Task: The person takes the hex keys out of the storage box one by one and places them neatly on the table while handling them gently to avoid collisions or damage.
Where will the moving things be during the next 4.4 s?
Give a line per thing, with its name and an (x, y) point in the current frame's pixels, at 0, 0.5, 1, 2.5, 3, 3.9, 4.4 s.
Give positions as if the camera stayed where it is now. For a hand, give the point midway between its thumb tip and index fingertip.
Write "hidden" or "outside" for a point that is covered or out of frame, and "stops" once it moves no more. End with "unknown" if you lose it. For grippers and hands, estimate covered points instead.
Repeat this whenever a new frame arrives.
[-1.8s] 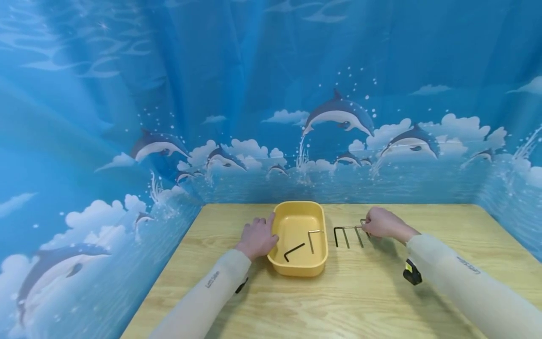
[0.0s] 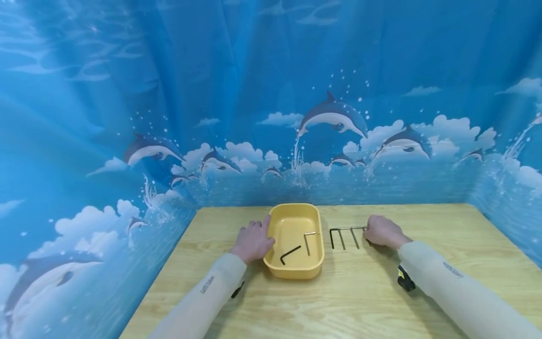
black hex key: (290, 251) (290, 251) (290, 251) (288, 252) (285, 248) (288, 241) (289, 234)
right hand: (369, 239) (368, 237) (346, 232) (290, 250) (290, 247) (291, 244) (291, 238)

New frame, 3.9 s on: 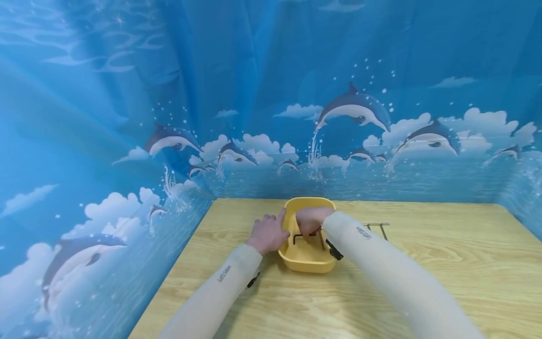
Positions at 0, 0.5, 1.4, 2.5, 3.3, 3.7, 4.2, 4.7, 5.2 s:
black hex key: (302, 235) (304, 229) (344, 230) (398, 232) (400, 235) (400, 235) (396, 233) stops
right hand: (306, 238) (306, 233) (350, 236) (401, 240) (406, 241) (402, 239) (399, 236) (396, 231) (351, 219)

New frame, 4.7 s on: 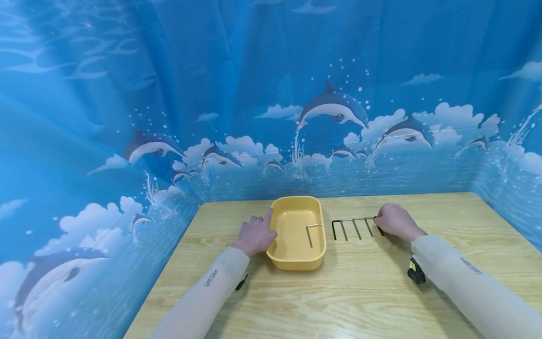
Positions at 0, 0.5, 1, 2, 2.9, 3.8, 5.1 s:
silver hex key: (309, 234) (309, 234) (309, 234) hidden (304, 232) (321, 224) (390, 230)
right hand: (379, 224) (335, 215) (300, 218) (302, 230) (301, 224) (318, 215) (385, 219)

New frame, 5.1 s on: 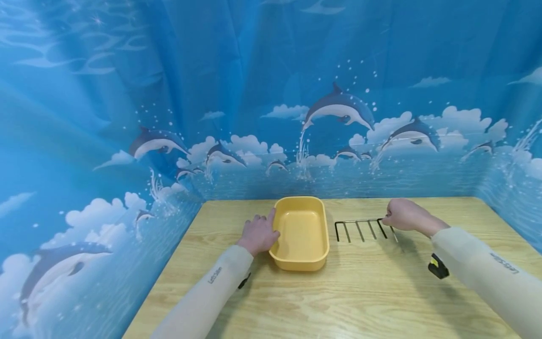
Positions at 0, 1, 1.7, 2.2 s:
right hand: (389, 221) (399, 234) (397, 231) (394, 228)

